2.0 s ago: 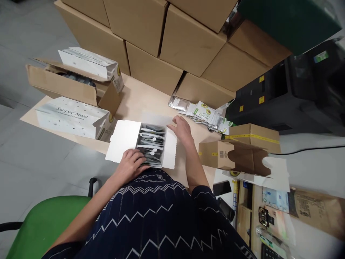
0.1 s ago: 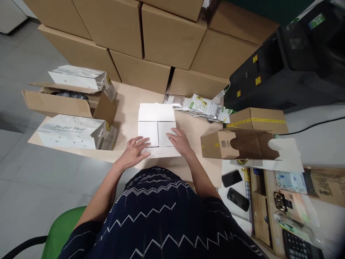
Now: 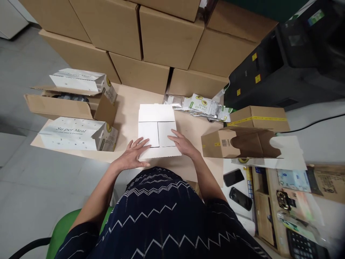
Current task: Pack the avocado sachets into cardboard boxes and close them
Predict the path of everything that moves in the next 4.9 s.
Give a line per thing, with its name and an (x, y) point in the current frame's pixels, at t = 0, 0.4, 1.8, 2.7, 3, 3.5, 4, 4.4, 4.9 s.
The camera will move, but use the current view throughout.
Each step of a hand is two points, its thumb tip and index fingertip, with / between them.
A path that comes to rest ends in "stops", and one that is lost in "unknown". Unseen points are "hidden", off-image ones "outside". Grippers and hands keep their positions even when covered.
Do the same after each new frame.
white avocado-print box: (157, 134) (158, 129) (152, 128) (130, 86) (134, 86) stops
open brown cardboard box: (241, 143) (241, 143) (241, 143) (241, 143) (246, 141) (225, 137) (194, 124) (192, 124) (191, 125)
left hand: (149, 165)/(152, 147) (146, 144)/(147, 138) (153, 142)/(150, 131) (138, 102)/(126, 87) (160, 132)/(158, 122) (206, 153)/(211, 150) (200, 159)/(196, 147) (197, 158)/(196, 148) (195, 158)/(196, 149)
right hand: (174, 141)/(166, 137) (175, 145)/(171, 138) (167, 135)/(164, 122) (219, 162)/(218, 156) (226, 143)/(235, 139) (208, 155)/(203, 154) (236, 164)/(232, 158) (236, 169)/(247, 178) (229, 167)/(242, 174)

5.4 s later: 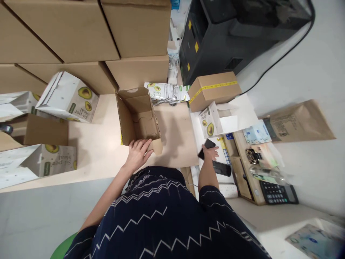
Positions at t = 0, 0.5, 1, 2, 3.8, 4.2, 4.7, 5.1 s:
open brown cardboard box: (139, 119) (127, 123) (127, 124) (129, 144) (136, 127) (115, 138) (106, 145) (105, 142)
white avocado sachet: (156, 91) (156, 91) (153, 92) hidden hidden (129, 158) stops
silver foil sachet: (124, 97) (124, 97) (124, 97) (124, 97) (124, 97) (124, 97) (122, 99) (128, 109)
left hand: (152, 150)/(151, 140) (136, 151)/(135, 149) (136, 152)/(137, 149) (137, 154)/(139, 152) (134, 155)/(136, 149) (120, 165)/(121, 166) (115, 168)/(120, 166) (115, 167)/(118, 166)
right hand: (203, 145)/(218, 148) (162, 123)/(162, 120) (153, 101)/(153, 91) unknown

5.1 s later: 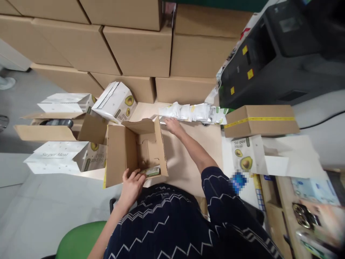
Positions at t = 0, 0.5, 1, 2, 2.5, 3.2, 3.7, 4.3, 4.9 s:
open brown cardboard box: (139, 151) (148, 151) (151, 150) (161, 152) (162, 150) (158, 157) (158, 154) (157, 163) (161, 149)
silver foil sachet: (163, 121) (186, 155) (185, 157) (164, 162) (168, 175) (167, 178) (167, 178) (167, 178) hidden
white avocado sachet: (169, 111) (169, 111) (169, 111) (169, 111) (169, 111) (164, 113) (169, 107) (171, 146) (167, 170)
left hand: (143, 178)/(146, 178) (151, 180)/(152, 181) (155, 181)/(156, 180) (164, 184)/(164, 177) (161, 179)/(162, 169) (153, 183)/(161, 177) (155, 182)/(161, 176) (159, 181)/(164, 172) (161, 180)/(162, 170)
right hand: (167, 123)/(165, 122) (195, 159)/(198, 161) (186, 157)/(187, 154) (165, 158)/(161, 155) (164, 179)/(166, 179) (170, 121)/(167, 109) (177, 111)/(177, 108) (187, 136)/(183, 135) (162, 174)/(162, 174)

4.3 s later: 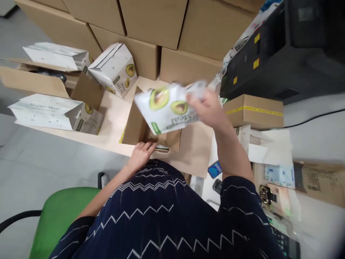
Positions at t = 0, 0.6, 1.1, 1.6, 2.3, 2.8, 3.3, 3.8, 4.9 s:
open brown cardboard box: (151, 134) (156, 121) (154, 124) (153, 128) (154, 123) (155, 122) (155, 122) (155, 122) (153, 125)
white avocado sachet: (168, 108) (159, 144) stops
silvery white sachet: (170, 86) (170, 86) (170, 86) (169, 92) (162, 107) (153, 124) (157, 138) (159, 138) (160, 140)
right hand: (186, 93)/(182, 95) (154, 145)/(154, 146) (166, 112)/(165, 116) (169, 100)/(165, 91) unknown

